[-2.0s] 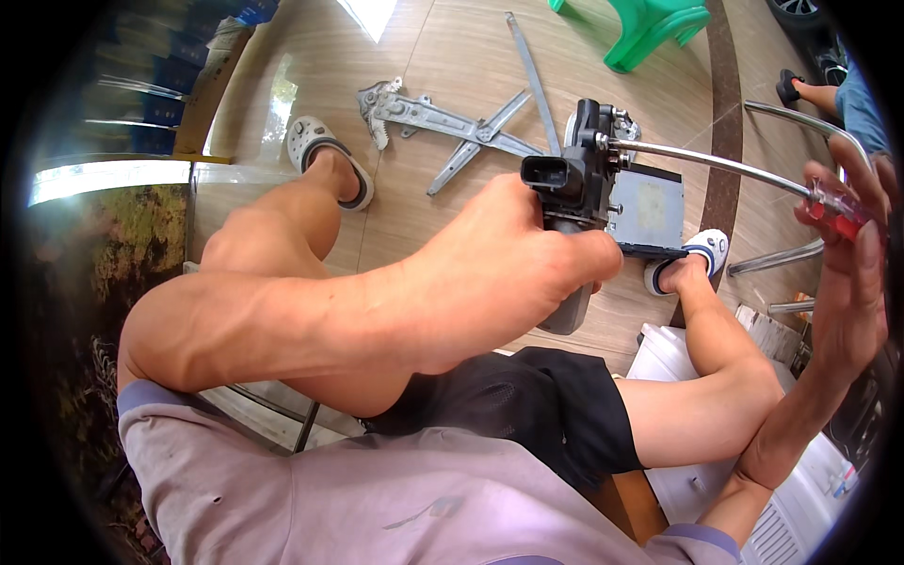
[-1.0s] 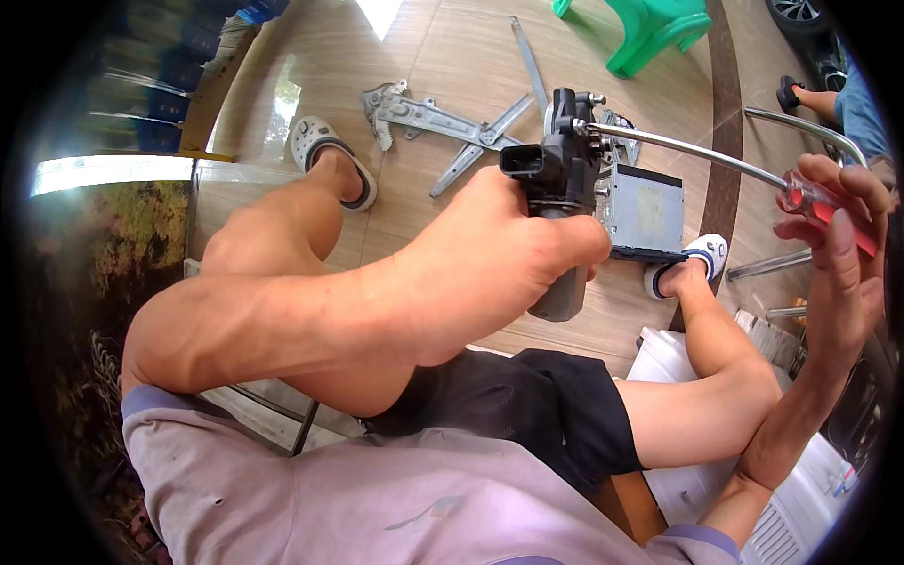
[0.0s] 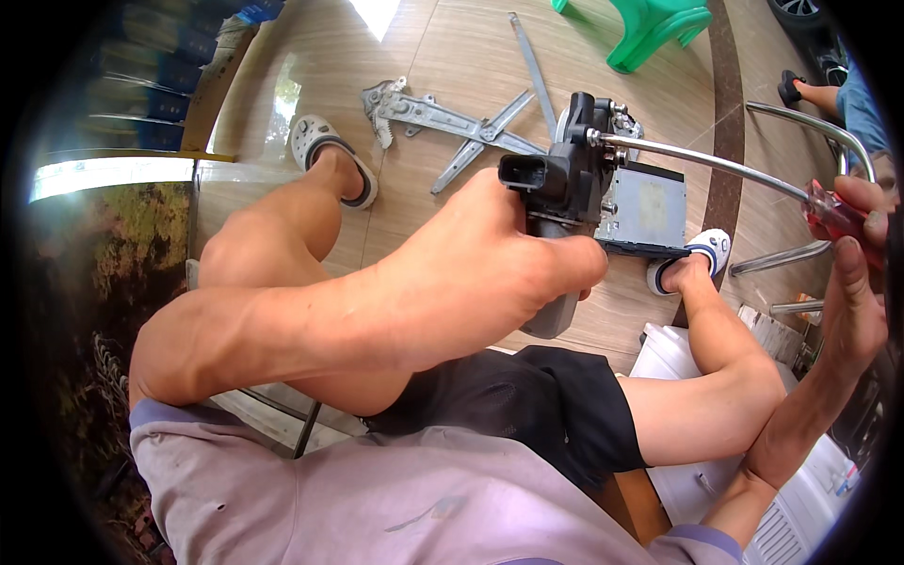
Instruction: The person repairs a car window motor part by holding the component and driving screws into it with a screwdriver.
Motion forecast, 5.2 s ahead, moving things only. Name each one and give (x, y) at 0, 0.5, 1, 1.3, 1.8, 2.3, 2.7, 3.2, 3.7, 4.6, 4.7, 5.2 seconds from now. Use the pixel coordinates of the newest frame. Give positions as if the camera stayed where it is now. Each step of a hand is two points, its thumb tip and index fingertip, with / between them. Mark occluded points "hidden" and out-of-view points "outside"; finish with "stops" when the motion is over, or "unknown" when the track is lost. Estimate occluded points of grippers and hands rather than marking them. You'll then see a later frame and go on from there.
black car window motor: (564, 189) (555, 170) (542, 162) (560, 169) (580, 170) (587, 169) (592, 167) (596, 168) (598, 170) (592, 169) (597, 171) (599, 174)
red-handled screwdriver: (791, 191) (774, 194) (773, 189) (779, 201) (803, 200) (804, 211) (810, 211) (815, 210) (814, 215) (813, 206) (816, 211) (814, 215)
silver screw: (593, 137) (581, 114) (571, 107) (590, 116) (609, 128) (621, 128) (630, 131) (634, 133) (639, 135) stops
silver screw: (607, 206) (598, 184) (593, 175) (601, 185) (616, 191) (624, 190) (626, 189) (629, 194) (631, 196) (624, 196) (629, 198) (631, 201)
left hand: (595, 257)/(578, 276) (596, 231)/(580, 233) (583, 236)/(575, 228) (590, 248)/(582, 245) (604, 244)/(582, 255) (610, 246)/(596, 251) (611, 246)/(593, 240) (619, 251)/(595, 258) (619, 250)/(586, 265) (609, 254)/(584, 258) (613, 256)/(586, 259) (617, 261)/(600, 264)
right hand: (837, 241)/(867, 203) (878, 247)/(848, 161) (843, 242)/(842, 150) (867, 218)/(849, 149) (883, 242)/(876, 166) unknown

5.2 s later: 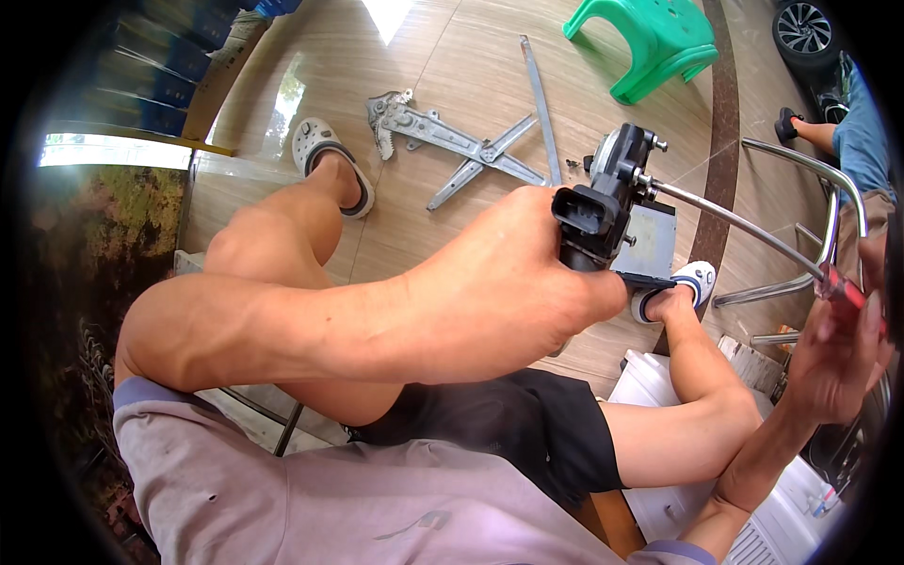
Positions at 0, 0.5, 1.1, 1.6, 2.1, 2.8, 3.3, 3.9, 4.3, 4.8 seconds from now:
black car window motor: (603, 212) (600, 205) (602, 209) (602, 203) (610, 199) (623, 243) (630, 243) stops
red-handled screwdriver: (799, 257) (801, 253) (797, 255) (802, 244) (777, 254) (726, 273) (729, 274) stops
silver screw: (641, 179) (640, 170) (639, 177) (643, 172) (656, 177) (665, 227) (675, 228) stops
left hand: (613, 294)/(596, 296) (605, 286)/(572, 297) (607, 286)/(575, 300) (609, 282)/(571, 300) (625, 280)/(591, 293) (617, 322)/(600, 302) (613, 320)/(594, 292) (617, 320)/(590, 297) stops

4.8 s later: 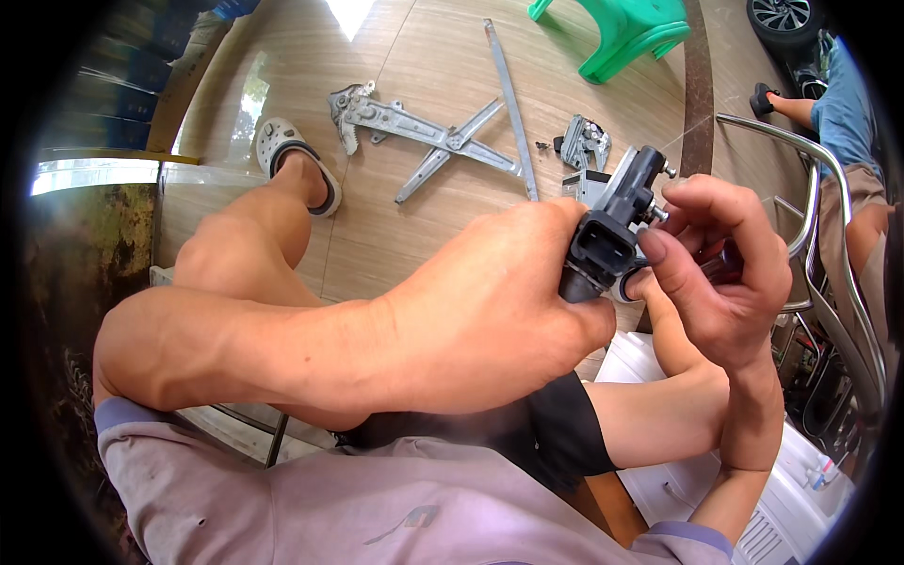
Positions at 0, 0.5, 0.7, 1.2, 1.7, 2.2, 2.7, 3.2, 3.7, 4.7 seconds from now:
left hand: (599, 310)/(566, 286) (605, 305)/(570, 288) (609, 303)/(570, 286) (601, 307)/(570, 289) (600, 307)/(575, 288) (621, 299)/(574, 293) (601, 315)/(567, 294) (594, 311)/(568, 286) stops
right hand: (652, 228)/(669, 200) (656, 222)/(660, 221) (653, 229)/(668, 212) (659, 232)/(674, 206) (662, 225)/(664, 223) (659, 226)/(674, 203) (655, 232)/(673, 206) (660, 228)/(671, 203) (650, 236)/(666, 210) (657, 235)/(665, 226)

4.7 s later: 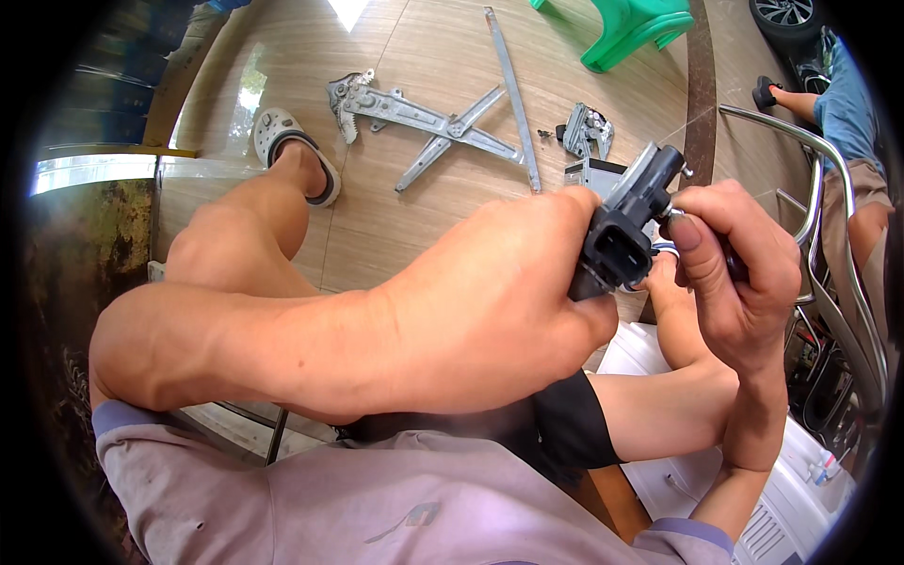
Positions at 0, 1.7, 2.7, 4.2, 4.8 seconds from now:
black car window motor: (626, 227) (611, 237) (609, 234) (611, 231) (593, 203)
red-handled screwdriver: (733, 263) (680, 308) (674, 303) (719, 273) (729, 255)
silver screw: (672, 213) (658, 223) (656, 224) (660, 219) (638, 194)
left hand: (597, 297)/(564, 271) (578, 307)/(549, 279) (578, 314)/(549, 286) (578, 316)/(551, 284) (584, 286)/(560, 279)
right hand: (668, 222)/(676, 213) (680, 211)/(651, 250) (675, 211)/(655, 217) (657, 237)/(661, 208) (676, 211)/(676, 183)

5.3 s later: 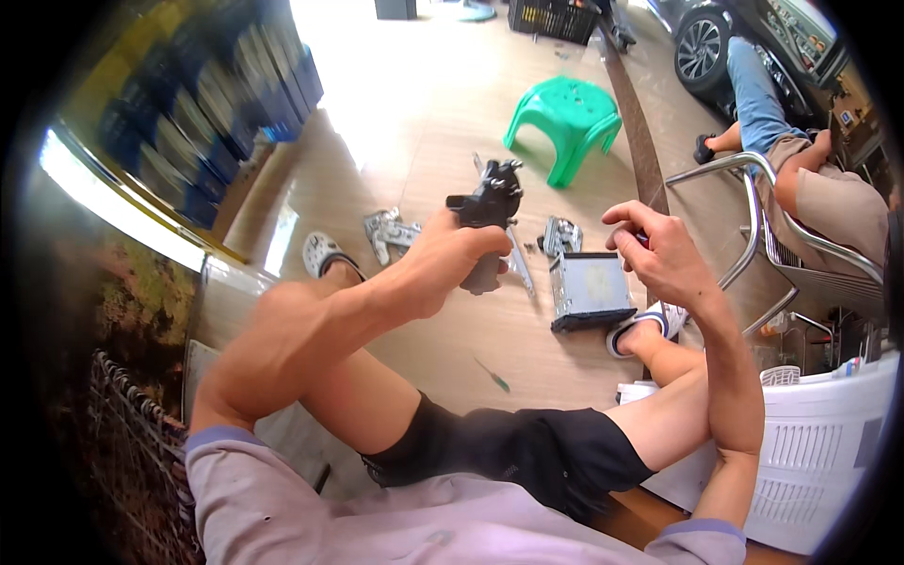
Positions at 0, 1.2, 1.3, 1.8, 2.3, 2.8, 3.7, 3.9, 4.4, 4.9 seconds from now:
black car window motor: (489, 215) (507, 223) (497, 218) (513, 236) (539, 239) (531, 243) stops
red-handled screwdriver: (638, 237) hidden hidden hidden hidden hidden (589, 250) stops
left hand: (510, 242)/(504, 246) (529, 256)/(527, 243) (523, 251)/(521, 236) (536, 271)/(534, 260) (555, 275)/(553, 265) stops
right hand: (621, 234)/(611, 220) (530, 234)/(526, 221) (527, 232)/(522, 219) (539, 247)/(539, 238) (561, 253)/(563, 246) (558, 257)/(558, 247) (563, 246)/(565, 242) stops

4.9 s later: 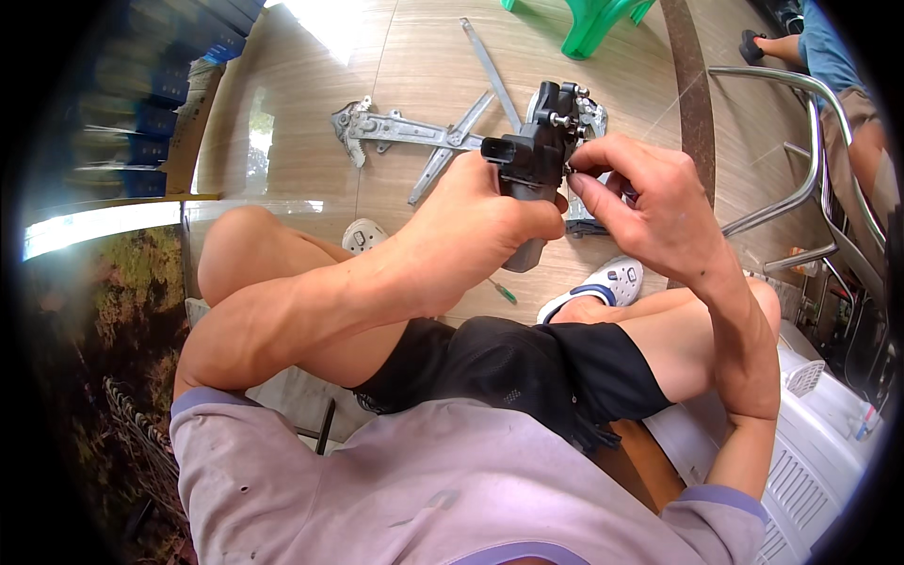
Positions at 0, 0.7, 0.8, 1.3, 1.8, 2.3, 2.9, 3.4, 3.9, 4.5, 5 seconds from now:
left hand: (561, 228)/(564, 196) (562, 226)/(567, 198) (562, 226)/(567, 198) (559, 228)/(563, 197) (560, 218)/(560, 216) (557, 219)/(557, 217) (561, 232)/(563, 203) stops

